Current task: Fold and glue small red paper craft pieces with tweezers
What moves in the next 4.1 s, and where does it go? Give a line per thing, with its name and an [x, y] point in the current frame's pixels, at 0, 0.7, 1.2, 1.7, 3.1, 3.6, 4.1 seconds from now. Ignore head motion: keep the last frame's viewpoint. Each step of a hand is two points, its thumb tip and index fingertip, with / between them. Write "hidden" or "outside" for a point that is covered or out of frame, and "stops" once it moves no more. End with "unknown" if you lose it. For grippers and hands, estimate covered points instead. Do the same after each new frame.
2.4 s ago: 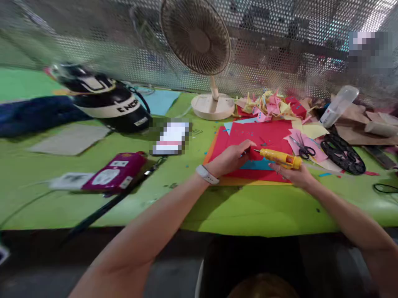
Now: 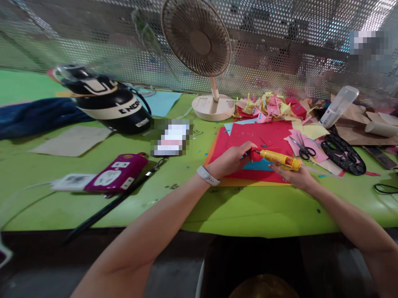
yellow hot glue gun: [281, 160] [316, 155] [334, 153] [337, 162] [342, 164] stops
small folded red paper piece: [255, 155] [255, 151] [240, 141] [237, 139] [234, 135] stops
metal tweezers: hidden hidden hidden hidden [315, 130] [296, 124] hidden
left hand: [249, 158]/[255, 155] [248, 156]/[252, 153] [244, 147]/[241, 140] [241, 143]/[237, 136] stops

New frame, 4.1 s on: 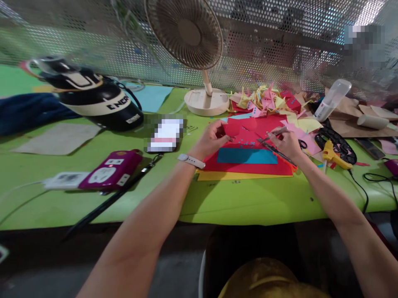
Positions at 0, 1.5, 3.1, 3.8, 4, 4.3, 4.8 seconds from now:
small folded red paper piece: [231, 130] [232, 132] [233, 133] [233, 133] [239, 137] [248, 143] [250, 146]
metal tweezers: hidden [270, 138] [269, 139] [271, 138] [275, 138] [278, 138] [276, 141]

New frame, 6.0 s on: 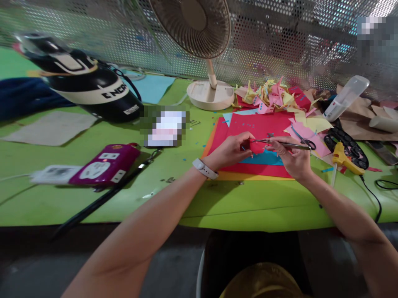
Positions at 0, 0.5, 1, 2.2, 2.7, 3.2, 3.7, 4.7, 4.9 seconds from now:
small folded red paper piece: [257, 147] [256, 147] [256, 147] [256, 147] [256, 146] [256, 146] [261, 148] [264, 142] [264, 142]
metal tweezers: [283, 143] [282, 144] [282, 144] [283, 143] [285, 143] [286, 143] [291, 139] [283, 142] [283, 142]
left hand: [255, 152]/[254, 148] [254, 152]/[254, 148] [254, 152]/[253, 148] [257, 152]/[254, 147] [257, 152]/[254, 147] [258, 152]/[255, 147] [258, 155]/[256, 150] [258, 140]/[250, 126] [258, 139]/[250, 127]
right hand: [272, 144]/[267, 142] [272, 144]/[267, 143] [271, 145]/[267, 143] [273, 142]/[270, 142] [273, 143]/[270, 142] [274, 143]/[270, 142] [278, 137]/[272, 128] [272, 140]/[267, 139] [271, 141]/[267, 139]

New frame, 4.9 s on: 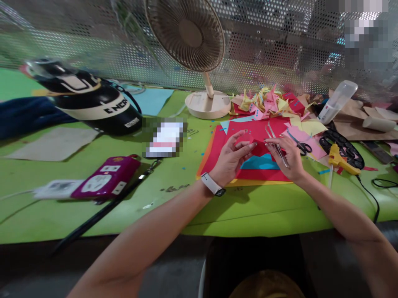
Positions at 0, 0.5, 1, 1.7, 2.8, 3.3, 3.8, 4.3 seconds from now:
small folded red paper piece: [260, 147] [259, 146] [263, 145] [242, 142] [236, 137] [239, 137] [237, 138] [241, 140]
metal tweezers: [277, 147] [278, 145] [282, 143] [299, 132] [273, 169] stops
left hand: [254, 145]/[246, 133] [247, 140]/[244, 133] [253, 141]/[253, 149] [245, 136]/[242, 136] [237, 131]/[233, 130] [240, 131]/[237, 130] [239, 131]/[235, 130] [244, 135]/[241, 134]
right hand: [267, 146]/[263, 145] [268, 144]/[264, 144] [272, 141]/[268, 141] [287, 128]/[280, 121] [322, 156]/[319, 151] [330, 159]/[329, 154] [285, 164]/[280, 150] [337, 165]/[339, 158]

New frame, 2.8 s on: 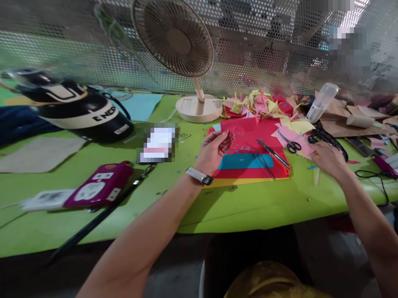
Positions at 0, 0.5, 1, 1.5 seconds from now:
left hand: [229, 133]/[225, 132] [232, 133]/[229, 132] [231, 133]/[228, 132] [236, 136]/[233, 135]
right hand: [311, 153]/[307, 148] [317, 155]/[317, 151] [276, 162]/[272, 149] [325, 161]/[327, 153]

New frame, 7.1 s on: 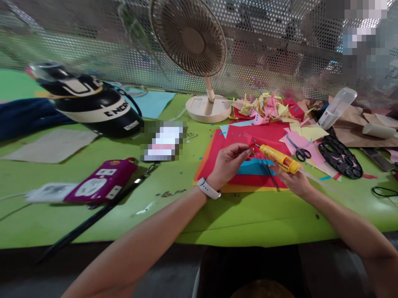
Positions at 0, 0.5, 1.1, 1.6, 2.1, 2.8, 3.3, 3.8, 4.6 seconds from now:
yellow hot glue gun: [279, 158] [278, 160] [276, 161] [326, 159] [335, 169] stops
small folded red paper piece: [253, 147] [253, 146] [252, 147] [238, 143] [232, 139] [229, 138] [230, 139] [232, 142] [234, 143]
metal tweezers: [271, 175] [271, 175] [271, 175] [271, 175] [271, 175] [269, 166] [278, 156] [276, 152] [273, 146]
left hand: [253, 151]/[251, 150] [253, 152]/[252, 150] [252, 151]/[251, 150] [240, 138]/[238, 138] [233, 131]/[232, 131] [230, 130]/[229, 131] [232, 132]/[231, 134] [233, 135]/[231, 136] [236, 137]/[233, 137]

